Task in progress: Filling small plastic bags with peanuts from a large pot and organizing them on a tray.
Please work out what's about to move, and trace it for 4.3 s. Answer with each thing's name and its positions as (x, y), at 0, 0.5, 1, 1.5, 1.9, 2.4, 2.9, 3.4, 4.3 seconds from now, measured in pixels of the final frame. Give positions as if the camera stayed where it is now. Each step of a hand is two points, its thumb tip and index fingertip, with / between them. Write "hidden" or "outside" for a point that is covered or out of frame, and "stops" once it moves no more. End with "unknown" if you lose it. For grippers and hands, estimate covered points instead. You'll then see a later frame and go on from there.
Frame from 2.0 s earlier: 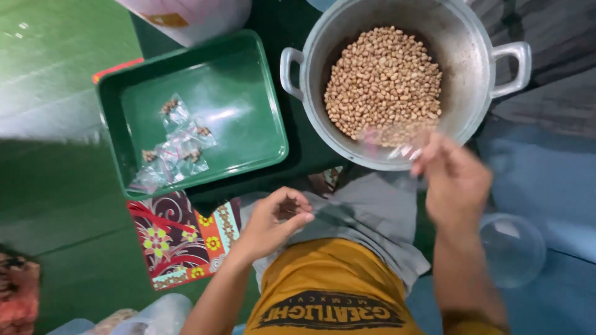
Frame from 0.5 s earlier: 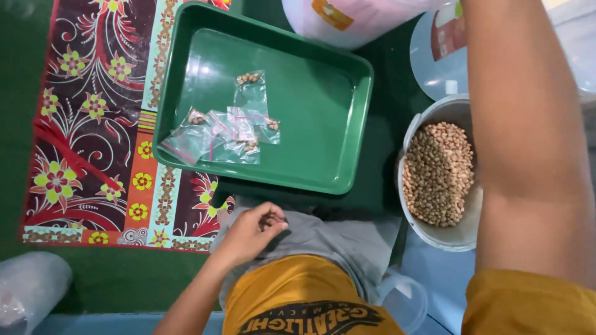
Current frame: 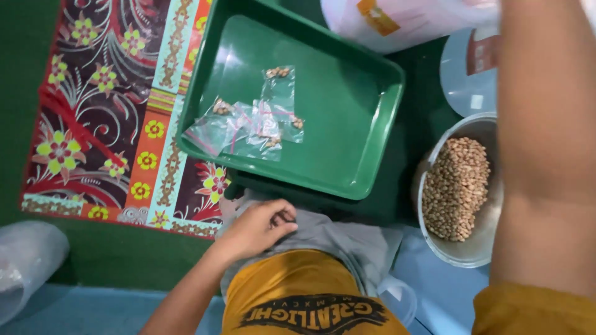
small clear zip bag: (278, 85) (278, 85) (296, 111) (356, 249) (371, 253) (384, 260) (491, 206) (495, 183) hidden
small clear zip bag: (213, 127) (213, 127) (213, 127) (213, 127) (213, 127) (213, 127) hidden hidden (268, 161)
left hand: (292, 230)/(291, 220) (271, 141)/(274, 123) (291, 135)/(287, 134) (355, 272)/(350, 268) (368, 268)/(368, 269) (382, 266)/(380, 263) (286, 162)/(292, 136) (244, 128)/(238, 120) (274, 158)/(277, 136)

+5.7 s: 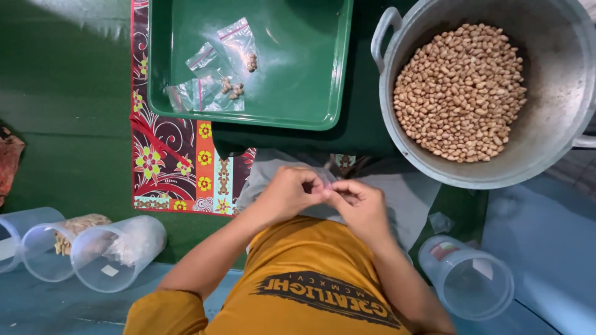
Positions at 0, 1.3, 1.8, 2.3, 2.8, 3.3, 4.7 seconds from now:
small clear zip bag: (327, 182) (504, 106) (553, 19) hidden hidden hidden hidden
small clear zip bag: (186, 96) hidden (192, 81) (229, 97) (333, 167) (343, 168) (533, 95)
left hand: (327, 198)/(320, 194) (202, 59)/(191, 42) (188, 60)/(189, 56) (230, 111)/(231, 106) (336, 193)/(335, 191) (337, 184)/(338, 174) (223, 44)/(220, 29)
right hand: (327, 194)/(330, 187) (550, 121)/(547, 110) outside outside (346, 189)/(342, 184) (355, 192)/(357, 194) (587, 90)/outside

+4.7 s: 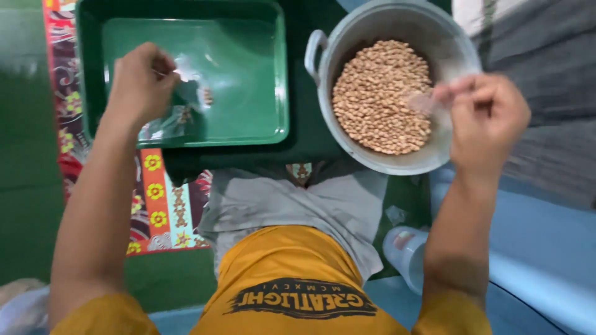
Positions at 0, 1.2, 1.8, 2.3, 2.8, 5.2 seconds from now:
small clear zip bag: (191, 86) (291, 192) (295, 208) (387, 126) (402, 95) hidden
small clear zip bag: (130, 125) (130, 125) (130, 125) (137, 121) (143, 118) (136, 143)
left hand: (172, 79)/(168, 66) (289, 206)/(286, 208) (283, 207)/(276, 209) (156, 130)/(130, 117) (147, 129)/(134, 126) (159, 156)/(156, 151)
right hand: (458, 96)/(466, 108) (293, 204)/(294, 206) (311, 202)/(298, 189) (414, 148)/(408, 132) (443, 89)/(439, 79) unknown

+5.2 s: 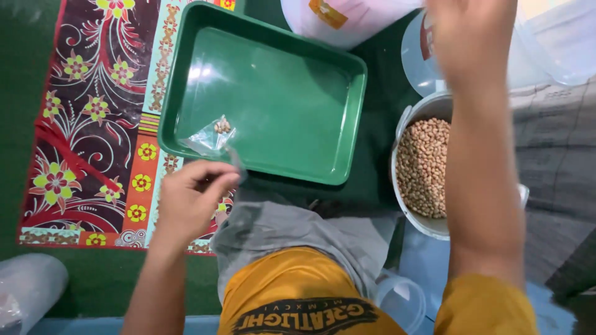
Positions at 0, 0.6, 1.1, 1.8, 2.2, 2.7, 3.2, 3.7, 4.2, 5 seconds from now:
small clear zip bag: (234, 166) (354, 238) (367, 258) (498, 211) (511, 181) hidden hidden hidden hidden hidden
small clear zip bag: (211, 137) (211, 137) (211, 137) (211, 137) (213, 148) (252, 168) (343, 225) (339, 246) (348, 247) (490, 203)
left hand: (239, 178)/(237, 172) (343, 242)/(341, 246) (350, 255)/(346, 256) (195, 166)/(209, 148) (203, 161)/(207, 152) (242, 179)/(244, 172) (346, 253)/(341, 253) (345, 257)/(340, 260) (355, 259)/(357, 257) unknown

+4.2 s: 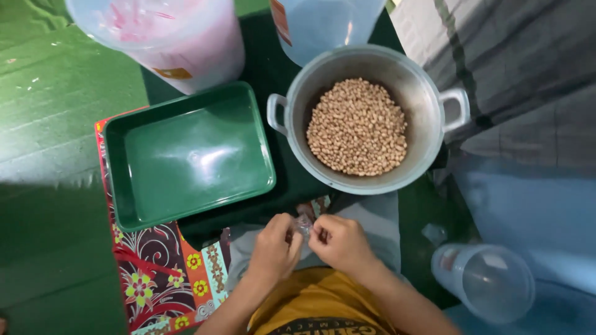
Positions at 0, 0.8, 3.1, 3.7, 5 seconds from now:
small clear zip bag: (304, 226) (411, 111) hidden hidden hidden
right hand: (315, 234)/(319, 233) (437, 134)/(456, 107) (375, 124)/(374, 113) (389, 182)/(377, 176) (471, 210)/(470, 198)

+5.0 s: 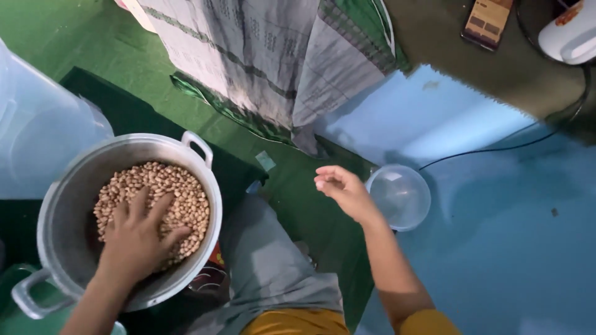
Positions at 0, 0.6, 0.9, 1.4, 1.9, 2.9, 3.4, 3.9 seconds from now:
left hand: (185, 229)/(168, 194) (174, 239)/(158, 204) (137, 232)/(139, 205) (177, 240)/(148, 198) (146, 234)/(142, 208) (196, 289)/(180, 269) (198, 282)/(180, 262) (200, 278)/(181, 260)
right hand: (323, 186)/(318, 174) (356, 158)/(353, 147) (344, 167)/(340, 157) (324, 183)/(320, 173) (303, 198)/(299, 188) unknown

